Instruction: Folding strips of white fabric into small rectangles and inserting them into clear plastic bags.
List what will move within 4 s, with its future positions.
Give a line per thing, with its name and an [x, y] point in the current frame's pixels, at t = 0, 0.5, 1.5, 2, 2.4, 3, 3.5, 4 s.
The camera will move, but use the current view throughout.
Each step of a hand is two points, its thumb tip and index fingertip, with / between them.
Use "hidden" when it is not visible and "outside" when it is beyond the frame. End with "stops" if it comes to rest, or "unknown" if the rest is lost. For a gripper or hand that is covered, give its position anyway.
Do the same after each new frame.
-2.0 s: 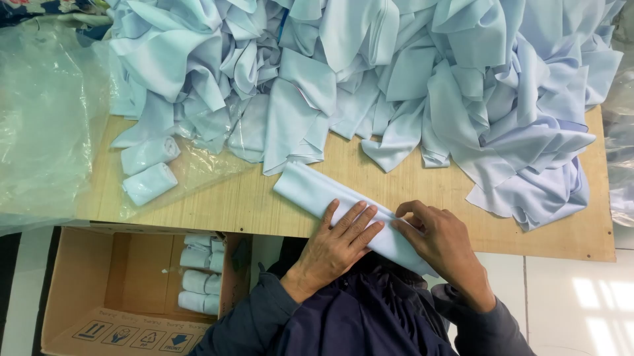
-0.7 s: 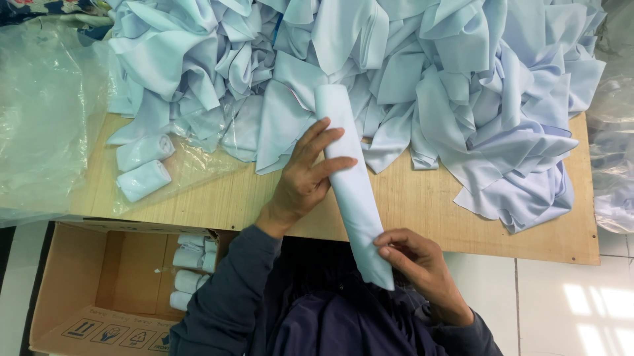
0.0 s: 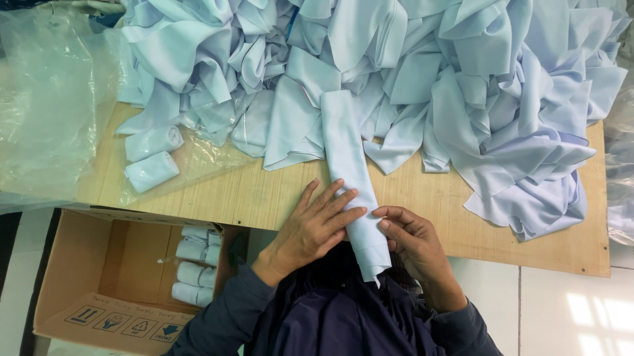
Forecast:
left hand: [345, 227]/[365, 209] [344, 235]/[352, 218] [332, 217]/[327, 191] [333, 208]/[342, 193] [336, 211]/[345, 193] [354, 240]/[349, 201] [341, 218]/[335, 191] [332, 198]/[331, 180]
right hand: [383, 222]/[376, 213] [383, 239]/[374, 225] [365, 212]/[364, 206] [368, 210]/[362, 200] [358, 237]/[357, 201] [366, 225]/[361, 209] [361, 202]/[363, 189] [353, 188]/[354, 182]

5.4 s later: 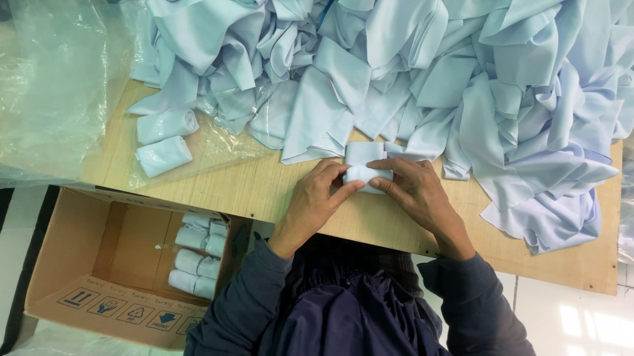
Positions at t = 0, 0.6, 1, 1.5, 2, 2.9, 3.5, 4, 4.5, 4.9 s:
white fabric strip made into a roll: [367, 170] [364, 164] [364, 162] [353, 172] [348, 182] [298, 236] [270, 156] [295, 116] [278, 152] [276, 157]
clear plastic bag with fabric rolls: [191, 143] [191, 143] [191, 143] [191, 143] [191, 143] [191, 143] [191, 143] [188, 143] [193, 149] [195, 161]
left hand: [363, 184]/[352, 169] [361, 165]/[354, 156] [348, 166]/[338, 150] [342, 186]/[336, 157] [360, 205]/[333, 161] [289, 248]/[313, 217] [224, 154]/[247, 139] [251, 135]/[229, 114] [247, 157]/[242, 145] [263, 168]/[258, 154]
right hand: [370, 182]/[370, 165] [374, 167]/[366, 155] [365, 178]/[369, 156] [350, 186]/[361, 160] [360, 189]/[351, 158] [316, 246]/[290, 216] [279, 156]/[273, 136] [307, 114]/[304, 100] [292, 154]/[289, 131] [272, 161]/[283, 138]

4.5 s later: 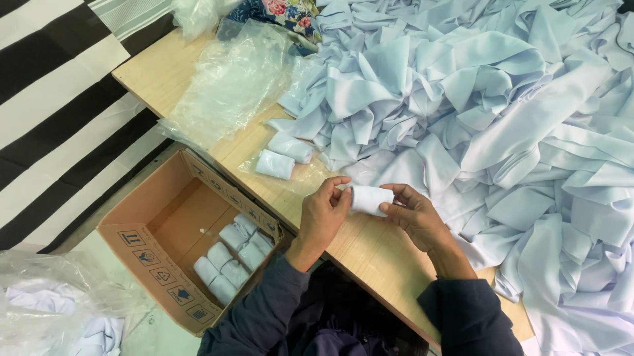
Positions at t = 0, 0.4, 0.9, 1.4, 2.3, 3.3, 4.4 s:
white fabric strip made into a roll: [371, 200] [369, 203] [349, 204] [358, 200] [346, 208] [330, 211] [312, 174]
clear plastic bag with fabric rolls: [302, 169] [305, 178] [318, 195] [324, 195] [321, 202] [315, 203] [301, 174]
left hand: [347, 192]/[348, 182] [361, 205]/[363, 193] [354, 221]/[362, 214] [330, 216]/[317, 193] [367, 249]/[365, 263] [341, 224]/[342, 200] [345, 191]/[341, 170]
right hand: [383, 206]/[384, 188] [368, 203]/[379, 192] [360, 209]/[366, 203] [376, 200]/[372, 199] [363, 207]/[358, 210] [337, 224]/[335, 212] [443, 215]/[436, 195]

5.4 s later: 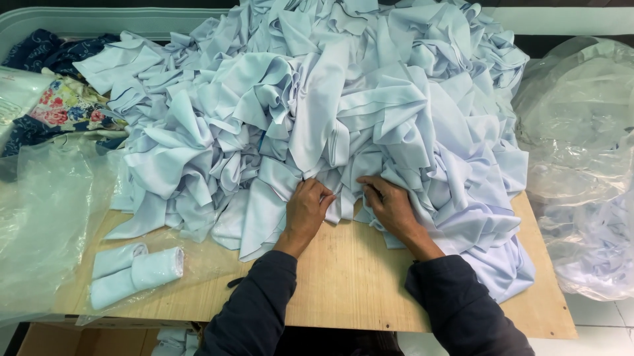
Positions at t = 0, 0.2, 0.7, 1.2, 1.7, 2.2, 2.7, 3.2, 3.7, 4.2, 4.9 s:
wide white fabric piece: [339, 201] [334, 201] [305, 246] [291, 267] [351, 292] [351, 289] [327, 287] [328, 297] [326, 285] [345, 270] [346, 265]
long tapered white fabric strip: [267, 208] [267, 208] [267, 208] [267, 208] [267, 208] [267, 208] [267, 208] [267, 208] [267, 208] [267, 208] [250, 213]
left hand: [334, 197]/[327, 196] [337, 216]/[332, 215] [257, 299]/[256, 293] [215, 318]/[197, 303] [248, 313]/[240, 294] [297, 297]/[302, 279] [251, 282]/[249, 277] [254, 276]/[248, 274] [247, 267]/[247, 270] [244, 230]/[248, 221] [258, 228]/[253, 231]
right hand: [366, 187]/[358, 179] [361, 195]/[352, 185] [342, 219]/[326, 201] [350, 251]/[334, 252] [434, 319]/[404, 306] [383, 297]/[387, 276] [388, 296]/[386, 294] [404, 340]/[397, 319] [398, 270]/[401, 268] [413, 234]/[418, 233] [413, 243]/[415, 237]

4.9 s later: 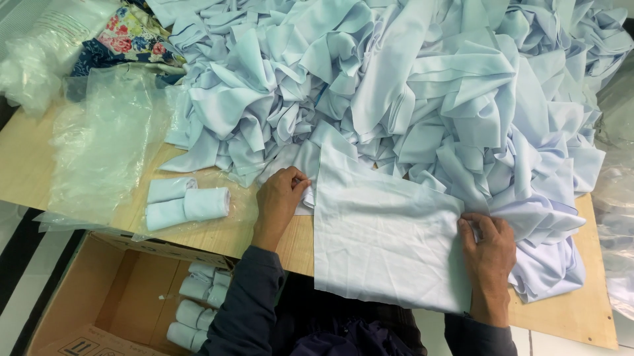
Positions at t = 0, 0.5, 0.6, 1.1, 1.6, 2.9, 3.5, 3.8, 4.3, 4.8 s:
wide white fabric piece: [388, 233] [389, 234] [389, 234] [397, 252] stops
long tapered white fabric strip: [302, 166] [289, 167] [279, 153] [406, 206] [414, 221] [406, 216] [390, 220] [383, 217] [397, 217] [414, 223]
left hand: [308, 182]/[303, 184] [243, 141]/[250, 141] [230, 131]/[233, 123] [442, 247]/[452, 240] [431, 254]/[430, 279] [332, 182]/[334, 165] [282, 195]/[287, 185] [270, 195]/[272, 185] [316, 193]/[321, 180] [334, 222]/[339, 212]
right hand: [463, 224]/[465, 219] [462, 225]/[465, 219] [461, 225]/[464, 219] [488, 233]/[455, 219] [465, 236]/[471, 203] [482, 232]/[483, 210] [477, 230]/[488, 210] [473, 225]/[490, 206] [483, 219]/[491, 204] [499, 225]/[504, 212]

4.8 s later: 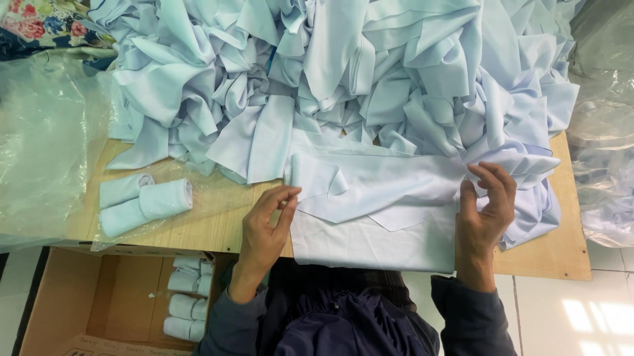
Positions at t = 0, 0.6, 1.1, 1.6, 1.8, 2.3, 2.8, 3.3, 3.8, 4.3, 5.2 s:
wide white fabric piece: [371, 220] [371, 212] [372, 215] [373, 228] [371, 225] [371, 220] [374, 215] [375, 213] [367, 228] [367, 235] [368, 237]
long tapered white fabric strip: [372, 188] [372, 188] [372, 188] [379, 217] [379, 206] [378, 201] [378, 194] [376, 193] hidden hidden hidden
left hand: [294, 202]/[299, 189] [298, 255]/[306, 248] [301, 256]/[313, 255] [304, 267]/[307, 261] [307, 236]/[300, 236] [306, 222]/[298, 222] [323, 181]/[321, 166] [318, 181]/[318, 177] [303, 229]/[305, 227] [293, 250]/[306, 247] [336, 260]/[333, 246]
right hand: [468, 180]/[471, 165] [413, 243]/[408, 235] [425, 260]/[416, 254] [436, 269]/[434, 265] [435, 236]/[436, 236] [444, 235]/[449, 240] [401, 225]/[407, 192] [408, 198]/[402, 173] [432, 222]/[426, 219] [449, 234]/[428, 237] [442, 241]/[429, 239]

